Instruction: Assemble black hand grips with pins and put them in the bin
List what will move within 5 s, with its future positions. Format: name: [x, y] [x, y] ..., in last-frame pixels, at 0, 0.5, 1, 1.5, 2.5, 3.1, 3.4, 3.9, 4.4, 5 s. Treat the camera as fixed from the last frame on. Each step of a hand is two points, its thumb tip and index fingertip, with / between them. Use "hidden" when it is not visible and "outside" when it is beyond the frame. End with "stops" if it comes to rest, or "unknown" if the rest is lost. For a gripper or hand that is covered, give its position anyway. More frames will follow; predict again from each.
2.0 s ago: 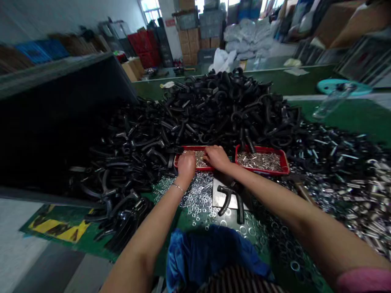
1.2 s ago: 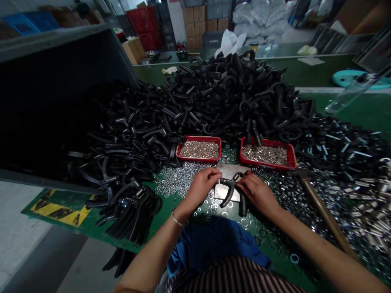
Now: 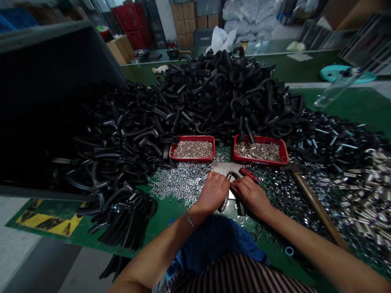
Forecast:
wooden-handled hammer: [310, 197] [310, 197] [310, 197] [310, 197] [340, 200] [269, 197] [260, 200] [292, 203] [291, 188] [286, 185]
left hand: [229, 186]/[228, 186] [227, 188]/[230, 185] [220, 188]/[222, 184] [219, 188]/[222, 185] [194, 147]/[194, 147] [202, 155]/[202, 151] [219, 168]/[221, 167] [231, 170]/[232, 172] stops
right hand: [233, 188]/[231, 187] [234, 188]/[232, 189] [234, 187]/[231, 190] [233, 187]/[230, 188] [324, 199]/[321, 192] [260, 196]/[257, 201] [253, 195]/[255, 206] [277, 191]/[267, 191] [275, 186]/[266, 182] [272, 186]/[261, 179]

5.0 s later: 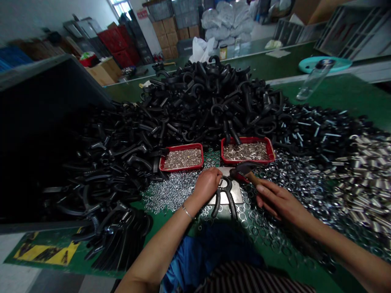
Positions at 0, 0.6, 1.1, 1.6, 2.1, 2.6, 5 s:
black hand grip: [224, 195] [225, 195] [225, 194] [225, 198] [214, 208] [100, 240] hidden
wooden-handled hammer: [263, 187] [258, 186] [249, 172] [250, 185] hidden hidden hidden
stack of black hand grips: [122, 237] [122, 237] [122, 237] [122, 237] [122, 237] [119, 244] outside
left hand: [220, 176]/[221, 177] [223, 182]/[222, 176] [223, 200]/[223, 196] [224, 204]/[220, 196] [208, 214]/[204, 213] [88, 259]/[85, 260] outside
right hand: [258, 187]/[250, 180] [256, 185]/[248, 180] [241, 177]/[240, 180] [243, 188]/[244, 190] unknown

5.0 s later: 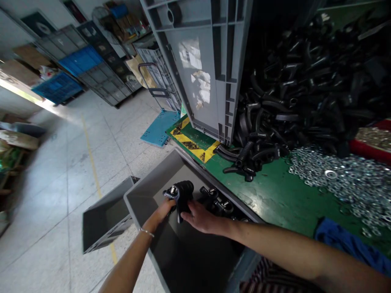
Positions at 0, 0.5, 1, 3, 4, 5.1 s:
stack of black hand grips: [181, 195] [197, 187] [198, 190] [246, 205] stops

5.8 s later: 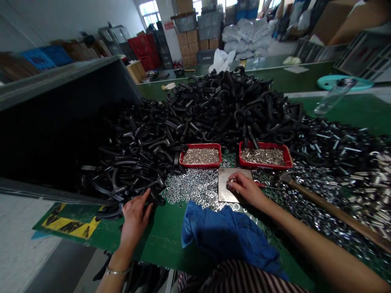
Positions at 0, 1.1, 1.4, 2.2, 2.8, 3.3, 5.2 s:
metal spring: hidden [250, 173] [244, 185] [241, 185] [238, 188] [204, 171] [223, 168]
black grip handle: [148, 198] [202, 199] [223, 200] [226, 196] [233, 208] [212, 187] [237, 185]
left hand: [149, 203]/[148, 190] [284, 258]/[277, 257] [226, 187]/[225, 187] [229, 188]/[226, 186] [247, 202]/[247, 193] [214, 174]/[217, 178] [233, 167]/[233, 170]

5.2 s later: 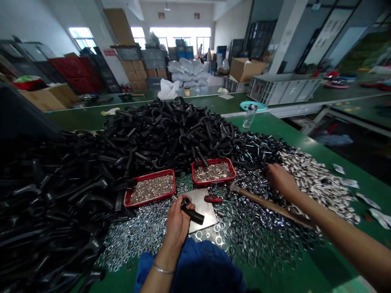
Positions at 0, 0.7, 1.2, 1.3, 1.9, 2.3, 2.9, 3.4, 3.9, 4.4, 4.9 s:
wooden-handled hammer: [268, 204] [268, 204] [268, 204] [268, 204] [268, 204] [268, 204] [268, 204] [268, 204] [268, 204] [268, 204] [258, 194]
metal spring: [175, 199] [180, 202] [179, 202] [177, 204] [182, 204] [185, 207] [178, 204] [182, 205] [182, 207] [193, 202] [202, 198]
black grip handle: [192, 213] [196, 216] [191, 214] [190, 213] [191, 225] [194, 215] [187, 219] [192, 222] [193, 220] [201, 200] [194, 207]
black-knobbed adjusting screw: hidden [260, 177] [193, 201] [194, 204] [197, 213] [197, 213] [191, 213] [193, 217] [194, 217] [198, 215] [200, 213]
left hand: [184, 195]/[186, 197] [185, 199]/[190, 202] [183, 201]/[189, 200] [182, 200]/[188, 201] [187, 202]/[192, 206] [190, 206]/[192, 209] [183, 204]/[187, 208] [187, 204]/[190, 207] [188, 208]/[191, 211] [207, 200]/[202, 200] [205, 173]/[207, 175]

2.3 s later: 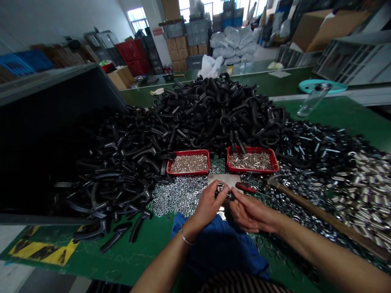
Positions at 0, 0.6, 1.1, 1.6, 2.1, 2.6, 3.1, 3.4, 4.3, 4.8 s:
wooden-handled hammer: [310, 208] [310, 208] [310, 208] [310, 208] [310, 208] [305, 197] [314, 198] [281, 206] [264, 189] [276, 201]
metal spring: [219, 187] [212, 182] [217, 185] [217, 187] [227, 185] [235, 184] [235, 184] [234, 184] [235, 185] [237, 180]
black grip handle: [226, 197] [218, 198] [223, 202] [225, 201] [232, 186] [225, 190] [225, 190] [226, 190] [227, 190] [232, 197]
left hand: [226, 187]/[226, 191] [219, 184]/[221, 189] [223, 185]/[224, 188] [224, 188]/[225, 192] [241, 187]/[235, 185] [240, 160]/[242, 163] [220, 169]/[220, 170] [228, 179]/[223, 182] [234, 201]/[227, 173] [242, 204]/[223, 179]
right hand: [231, 191]/[232, 215] [224, 201]/[227, 197] [230, 197]/[230, 207] [231, 199]/[229, 214] [251, 194]/[247, 192] [291, 199]/[282, 189] [302, 199]/[302, 193] [276, 205]/[268, 196] [258, 194]/[250, 184] [244, 189]/[236, 189]

